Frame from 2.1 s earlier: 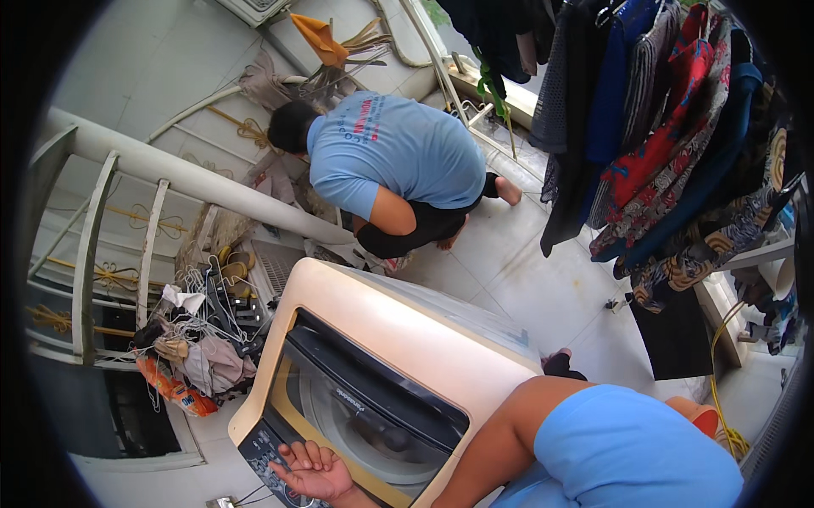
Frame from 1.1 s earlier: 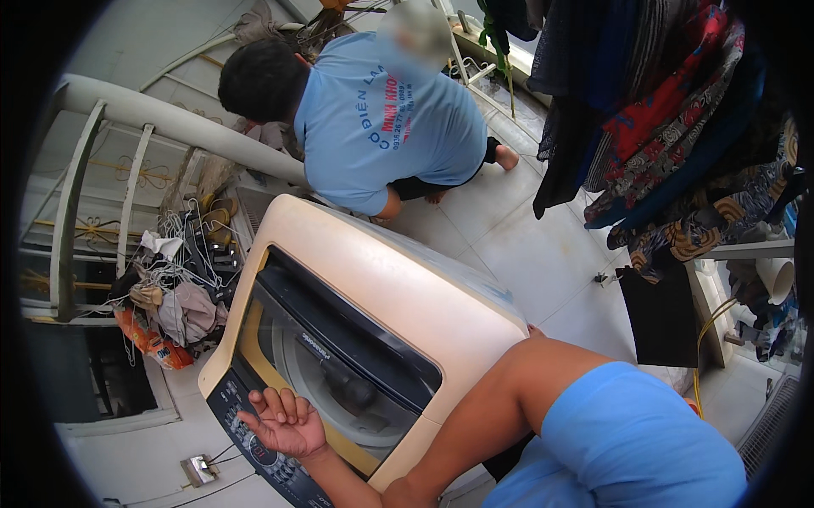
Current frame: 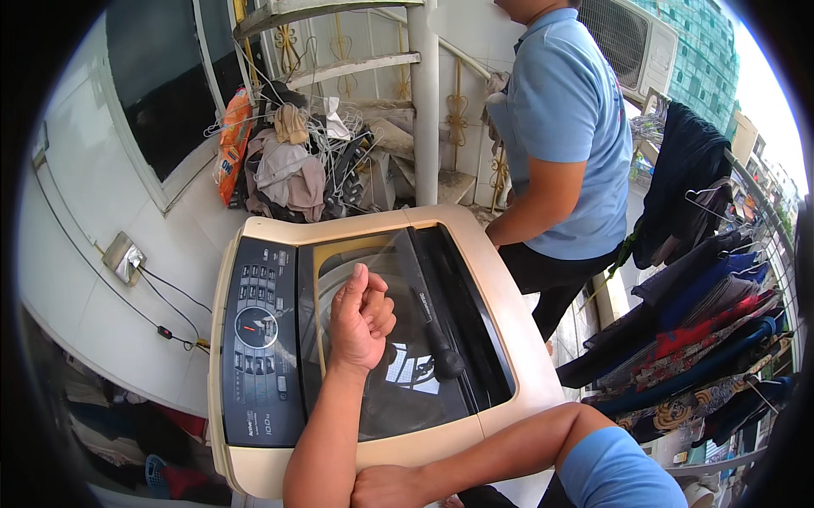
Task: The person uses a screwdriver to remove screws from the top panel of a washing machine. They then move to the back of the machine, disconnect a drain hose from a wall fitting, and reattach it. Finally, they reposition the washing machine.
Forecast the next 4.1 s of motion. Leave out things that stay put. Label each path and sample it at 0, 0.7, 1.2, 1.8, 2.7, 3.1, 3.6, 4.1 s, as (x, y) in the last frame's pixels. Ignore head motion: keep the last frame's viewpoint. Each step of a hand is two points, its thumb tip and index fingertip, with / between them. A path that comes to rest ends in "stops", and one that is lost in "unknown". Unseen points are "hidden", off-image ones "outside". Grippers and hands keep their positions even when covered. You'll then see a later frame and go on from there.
left hand: (354, 265)/(379, 289) (330, 245)/(350, 271) (328, 245)/(351, 269) (358, 279)/(324, 262) (317, 245)/(279, 244) (331, 256)/(295, 245) (334, 256)/(296, 247) (358, 337)/(310, 307)
right hand: outside outside outside outside outside outside outside outside/(380, 505)

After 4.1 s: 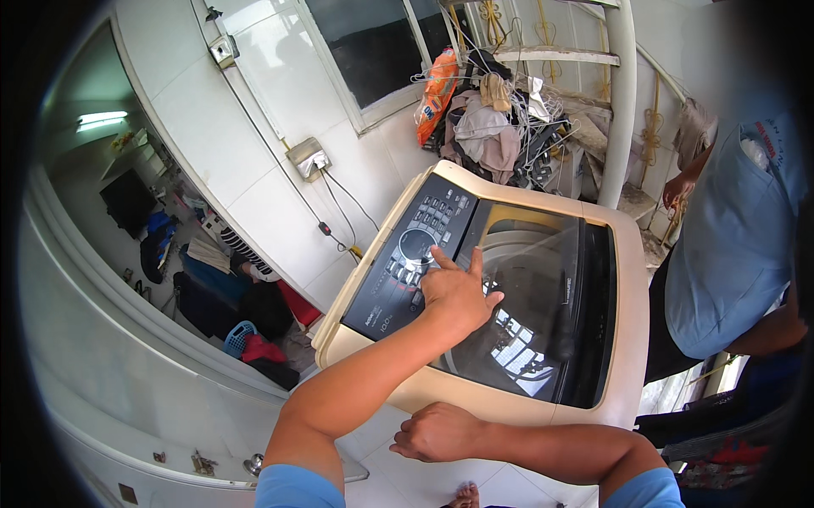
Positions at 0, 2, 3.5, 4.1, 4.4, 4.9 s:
left hand: (499, 294)/(470, 253) (530, 212)/(525, 242) (534, 216)/(526, 242) stops
right hand: (396, 450)/(422, 443) (403, 483)/(409, 481) (397, 481)/(404, 480) (402, 480)/(408, 479) stops

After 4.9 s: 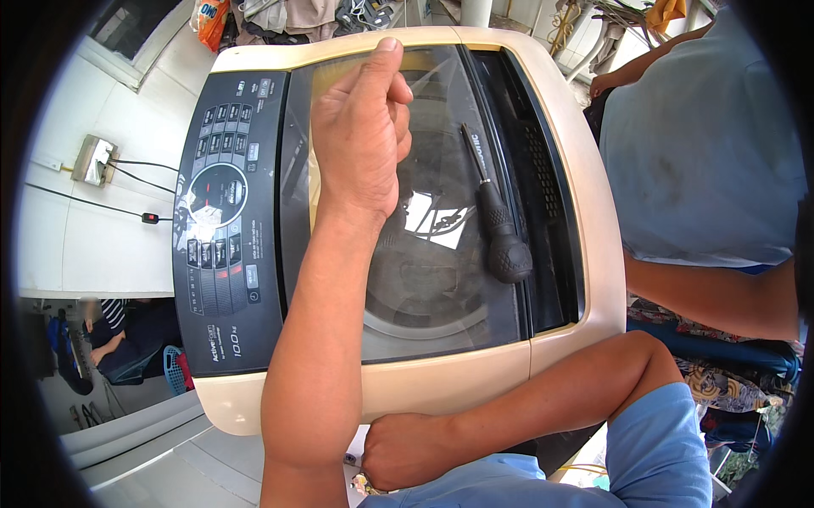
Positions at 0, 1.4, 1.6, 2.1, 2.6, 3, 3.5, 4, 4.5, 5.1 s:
left hand: (396, 45)/(397, 97) (402, 44)/(403, 97) (402, 46)/(400, 96) (403, 48)/(403, 98) (407, 50)/(405, 98) (408, 48)/(408, 97) (409, 47)/(413, 100) (406, 48)/(406, 98) (409, 48)/(411, 102) (437, 46)/(447, 110)
right hand: (395, 471)/(399, 463) (392, 474)/(398, 463) (393, 472)/(395, 465) (390, 473)/(391, 466) (394, 472)/(395, 465) (392, 472)/(397, 461) (395, 470)/(399, 460) (396, 470)/(398, 463) (394, 472)/(398, 462) (408, 460)/(388, 458)

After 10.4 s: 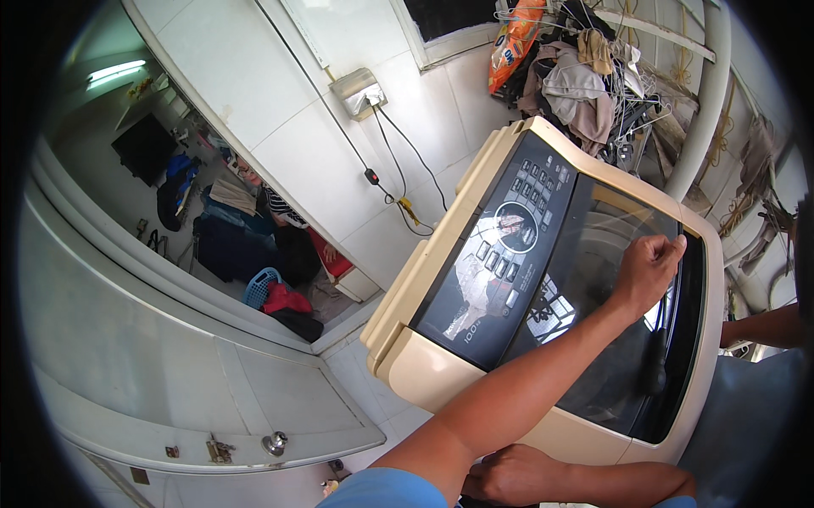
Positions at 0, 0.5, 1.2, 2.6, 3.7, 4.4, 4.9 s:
right hand: (479, 491)/(485, 485) (478, 491)/(485, 485) (480, 485)/(464, 477) (477, 491)/(485, 485) stops

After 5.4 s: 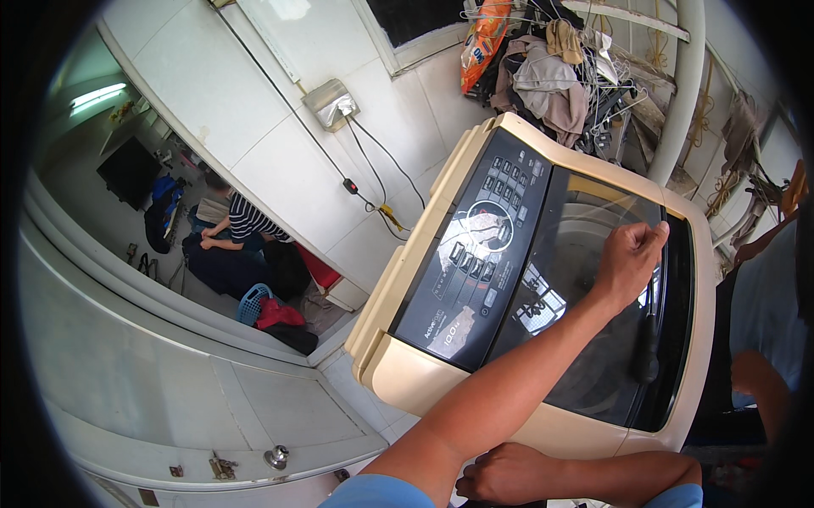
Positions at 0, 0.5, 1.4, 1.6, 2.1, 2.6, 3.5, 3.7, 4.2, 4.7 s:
left hand: (665, 223)/(651, 263) (667, 222)/(652, 262) (646, 217)/(632, 244) (647, 217)/(635, 244) (661, 218)/(649, 256) (667, 216)/(656, 248) (668, 225)/(651, 261) (662, 224)/(646, 257) (657, 227)/(640, 256) (662, 230)/(643, 262)

